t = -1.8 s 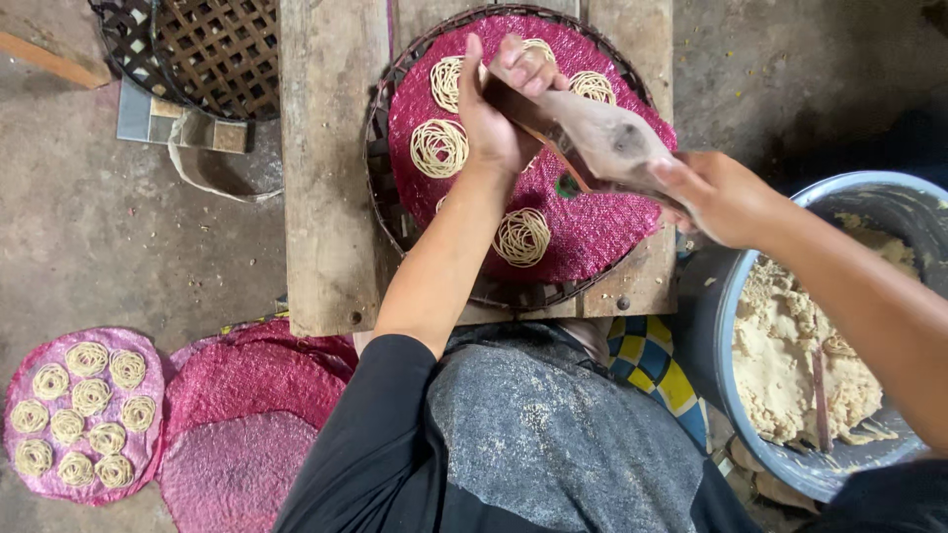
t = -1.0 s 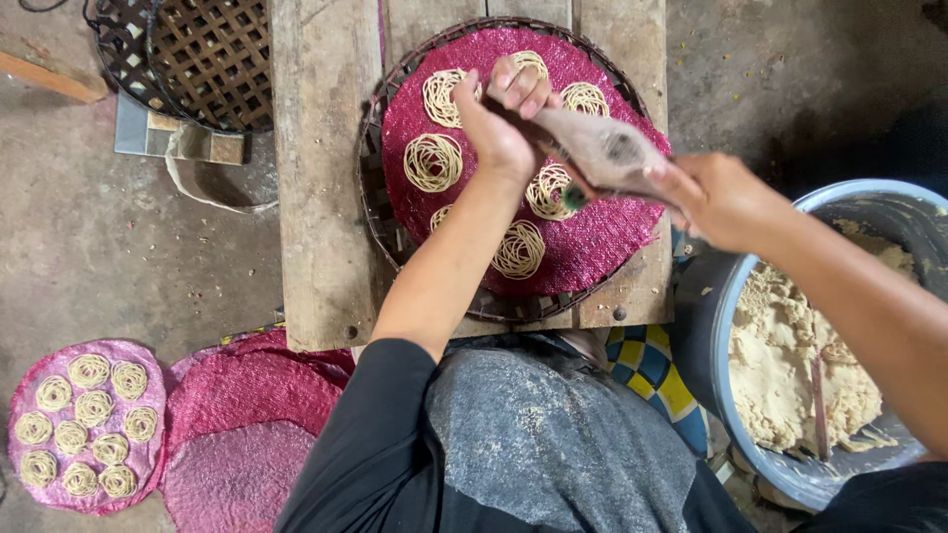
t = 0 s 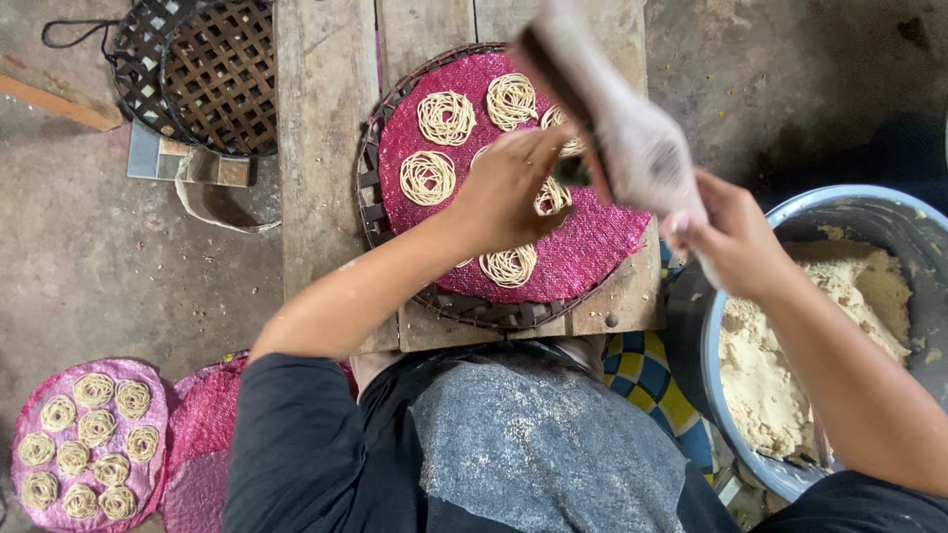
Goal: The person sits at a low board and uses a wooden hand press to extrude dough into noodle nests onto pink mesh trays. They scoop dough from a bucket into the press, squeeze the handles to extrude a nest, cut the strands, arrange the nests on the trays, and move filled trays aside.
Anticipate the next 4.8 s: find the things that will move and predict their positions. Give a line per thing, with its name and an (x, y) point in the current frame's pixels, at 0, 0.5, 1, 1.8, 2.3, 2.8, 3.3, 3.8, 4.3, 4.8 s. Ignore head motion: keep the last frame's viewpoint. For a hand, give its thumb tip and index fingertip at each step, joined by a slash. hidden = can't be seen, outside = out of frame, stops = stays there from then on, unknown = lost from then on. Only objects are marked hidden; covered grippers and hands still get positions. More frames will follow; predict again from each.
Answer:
wooden press lever with white plunger: (640, 141) (601, 438) (853, 446) (831, 242) (904, 310) (902, 313) (917, 325) (932, 311) (946, 323) outside
wooden press base with green-tipped barrel: (585, 145) (611, 377) (719, 310) (712, 259) (773, 320) (775, 318) (761, 303) (772, 272) (783, 285) (801, 265)
wooden dough spatula: (819, 437) (819, 437) hidden hidden hidden hidden (866, 443) (942, 415) (944, 420) (918, 361)
left hand: (569, 210)/(568, 159) (581, 401)/(645, 376) (695, 336)/(718, 348) (719, 301)/(723, 280) (807, 348)/(832, 300) (806, 346)/(827, 301) (781, 333)/(841, 289) (779, 314)/(831, 287) (804, 336)/(869, 287) (824, 304)/(863, 256)
right hand: (653, 212)/(656, 178) (688, 456)/(702, 425) (936, 486)/outside (716, 364)/(735, 342) (821, 414)/(818, 412) (722, 420)/(709, 400) (889, 474)/(871, 449) outside outside (940, 441)/outside

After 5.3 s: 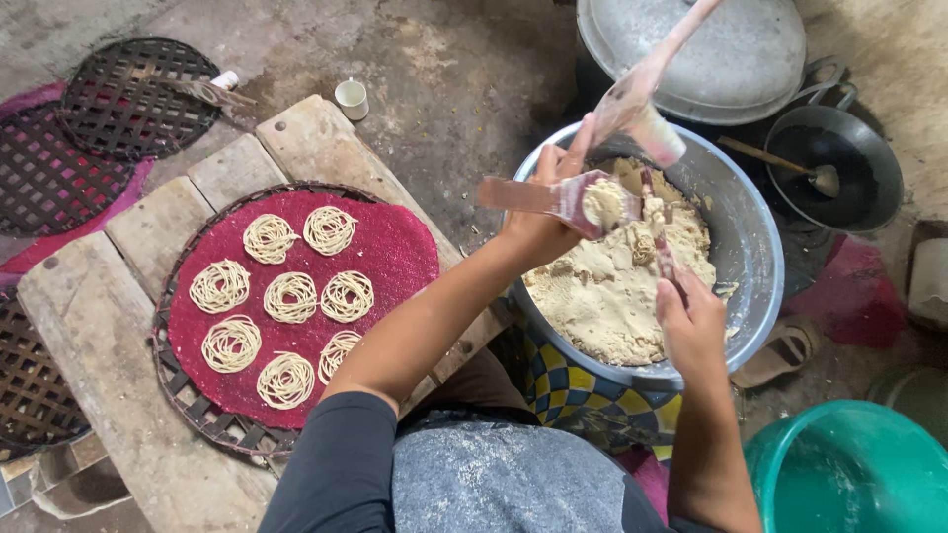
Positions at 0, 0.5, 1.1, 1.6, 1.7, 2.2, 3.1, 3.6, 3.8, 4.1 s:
wooden press lever with white plunger: (640, 92) (577, 70) (438, 295) (334, 323) (351, 308) (400, 198) (258, 303) (223, 338) (222, 314) (220, 334)
wooden press base with green-tipped barrel: (585, 203) (525, 145) (348, 332) (282, 370) (269, 365) (337, 208) (254, 372) (214, 386) (220, 360) (215, 382)
wooden dough spatula: (662, 255) (670, 252) (574, 306) stops
round woven bamboo tray: (292, 320) (292, 320) (292, 320) (292, 320) (292, 320) (317, 282) (237, 321) stops
pink mesh sheet with noodle nests: (301, 305) (301, 305) (301, 305) (301, 305) (301, 305) (315, 275) (247, 321) stops
left hand: (596, 218)/(582, 122) (553, 165)/(536, 128) (397, 360)/(388, 325) (330, 375)/(312, 339) (308, 373)/(280, 337) (221, 389)/(193, 394) (59, 404)/(71, 325) (51, 412)/(63, 391) (60, 379)/(75, 366) (53, 402)/(73, 385)
right hand: (656, 284)/(652, 259) (664, 288)/(669, 264) (441, 305)/(402, 256) (383, 343)/(329, 294) (403, 357)/(365, 324) (414, 313)/(377, 264) (329, 289)/(366, 324) (285, 317)/(363, 328) (272, 307)/(359, 309) (265, 320)/(353, 329)

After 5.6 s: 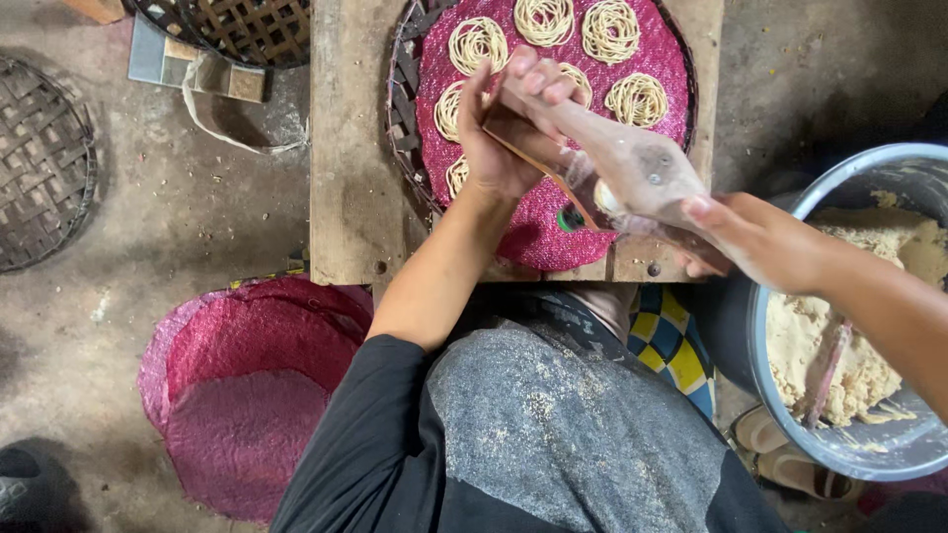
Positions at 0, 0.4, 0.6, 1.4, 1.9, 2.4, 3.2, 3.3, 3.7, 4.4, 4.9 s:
wooden press lever with white plunger: (640, 166) (634, 169) (605, 159) (645, 142) (749, 162) (823, 199) (875, 207) (882, 211) (933, 406) (857, 105) (566, 105)
wooden press base with green-tipped barrel: (590, 192) (589, 194) (556, 176) (595, 159) (686, 165) (749, 181) (799, 178) (803, 180) outside (769, 98) (523, 139)
round woven bamboo tray: (542, 121) (542, 121) (542, 121) (542, 121) (542, 121) (542, 121) (542, 121) (542, 121) (542, 121) (525, 62) (514, 46)
pink mesh sheet with noodle nests: (554, 130) (554, 130) (554, 130) (554, 130) (554, 130) (554, 130) (554, 130) (554, 130) (554, 130) (534, 70) (520, 51)
coiled noodle nest: hidden (556, 220) (556, 220) (556, 220) (556, 220) (560, 229) (555, 197) (561, 209) hidden hidden hidden
left hand: (479, 58)/(515, 79) (482, 66)/(512, 89) (453, 54)/(490, 77) (532, 131)/(559, 141) (529, 226)/(562, 205) (542, 258)/(571, 204) (542, 209)/(559, 186) (553, 211)/(570, 189) (735, 309)/(793, 271) (453, 217)/(476, 182) (369, 20)/(427, 41)
right hand: (690, 197)/(675, 250) (673, 198)/(684, 247) (655, 196)/(654, 241) (694, 192)/(666, 208) (783, 243)/(702, 241) (834, 280)/(729, 233) (877, 289)/(763, 225) (884, 293)/(773, 231) outside/(922, 343) (874, 195)/(744, 179) (617, 123)/(630, 187)

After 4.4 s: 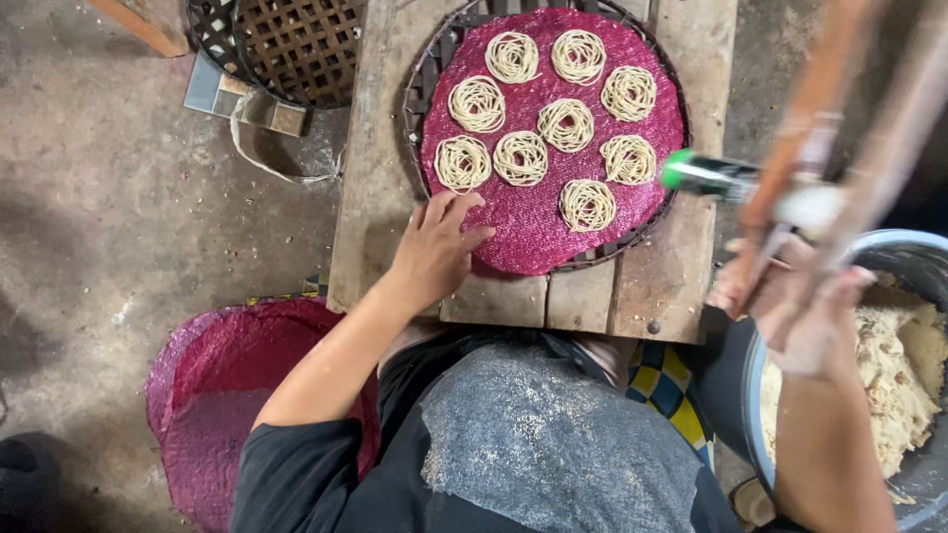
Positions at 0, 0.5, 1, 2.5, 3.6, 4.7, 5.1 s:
wooden press lever with white plunger: (852, 200) (581, 175) (574, 168) (816, 172) (812, 191) (833, 189) (829, 193)
wooden press base with green-tipped barrel: (770, 185) (539, 200) (537, 194) (746, 190) (780, 165) (782, 180) (774, 186)
plain crimson mesh sheet: hidden hidden hidden hidden (351, 14) (505, 109) (497, 112)
left hand: (467, 262)/(492, 232) (411, 89)/(460, 111) (409, 91)/(454, 120) (260, 259)/(227, 236) (351, 99)/(357, 73) (607, 195)/(605, 164) (584, 177)/(593, 160)
right hand: (867, 285)/(746, 255) (628, 193)/(638, 251) (613, 189)/(646, 232) (785, 264)/(727, 262) (815, 234)/(758, 199) (785, 277)/(725, 238) (786, 277)/(726, 228)

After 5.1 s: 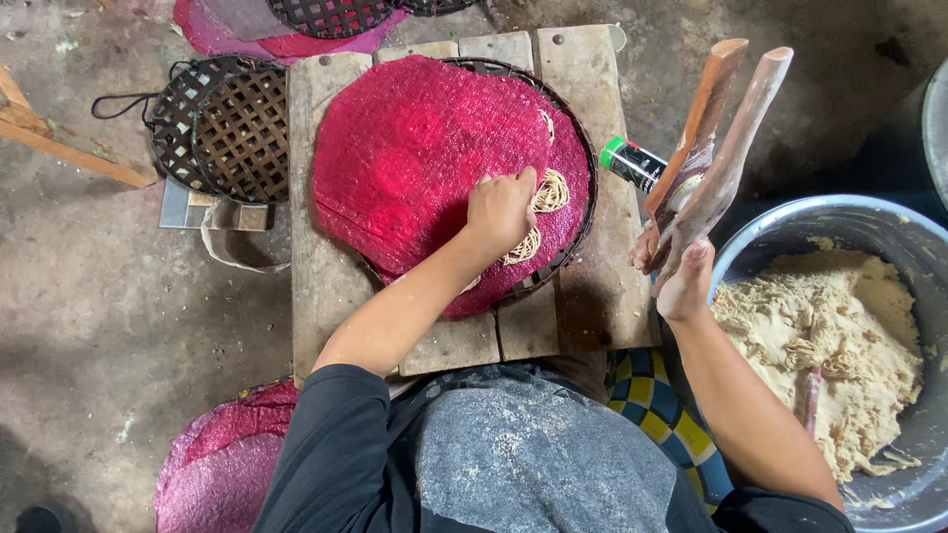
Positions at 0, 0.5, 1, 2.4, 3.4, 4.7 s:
wooden press lever with white plunger: (721, 170) (735, 151) (624, 462) (850, 268) (928, 287) outside
wooden press base with green-tipped barrel: (674, 175) (686, 165) (641, 390) (750, 293) (775, 290) (801, 283)
wooden dough spatula: (810, 400) (810, 400) hidden hidden (892, 418) (857, 348)
plain crimson mesh sheet: (430, 166) (463, 179) (463, 189) stops
left hand: (521, 204)/(525, 188) (585, 226)/(570, 151) (605, 418)/(652, 392) (772, 330)/(775, 311) (790, 332)/(846, 274) (823, 304)/(867, 241)
right hand: (704, 252)/(652, 220) (675, 256)/(650, 229) (699, 465)/(715, 396) (778, 357)/(772, 347) (921, 451)/(896, 432) (868, 403)/(886, 361)

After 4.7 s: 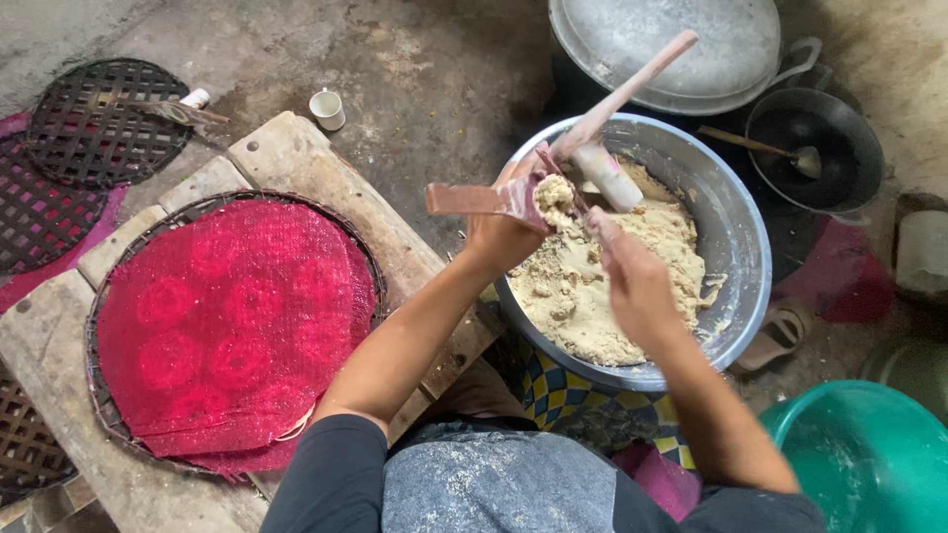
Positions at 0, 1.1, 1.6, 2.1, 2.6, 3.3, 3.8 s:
wooden press lever with white plunger: (604, 126) (567, 175) (515, 143) (502, 161) (312, 309) (214, 274) (230, 277)
wooden press base with green-tipped barrel: (526, 201) (484, 229) (449, 205) (429, 266) (249, 353) (168, 353) (229, 345)
wooden dough spatula: (592, 219) (597, 252) (599, 228) (589, 236) (580, 244) stops
left hand: (550, 205)/(536, 148) (523, 256)/(517, 187) (476, 223)/(464, 177) (473, 302)/(484, 263) (302, 342)/(268, 325) (247, 375)/(213, 316) (44, 381)/(29, 332)
right hand: (609, 256)/(598, 221) (577, 252)/(582, 239) (608, 244)/(610, 233) (560, 161)/(474, 131) (322, 327)/(270, 280) (297, 289)/(275, 312) (297, 255)/(348, 279)

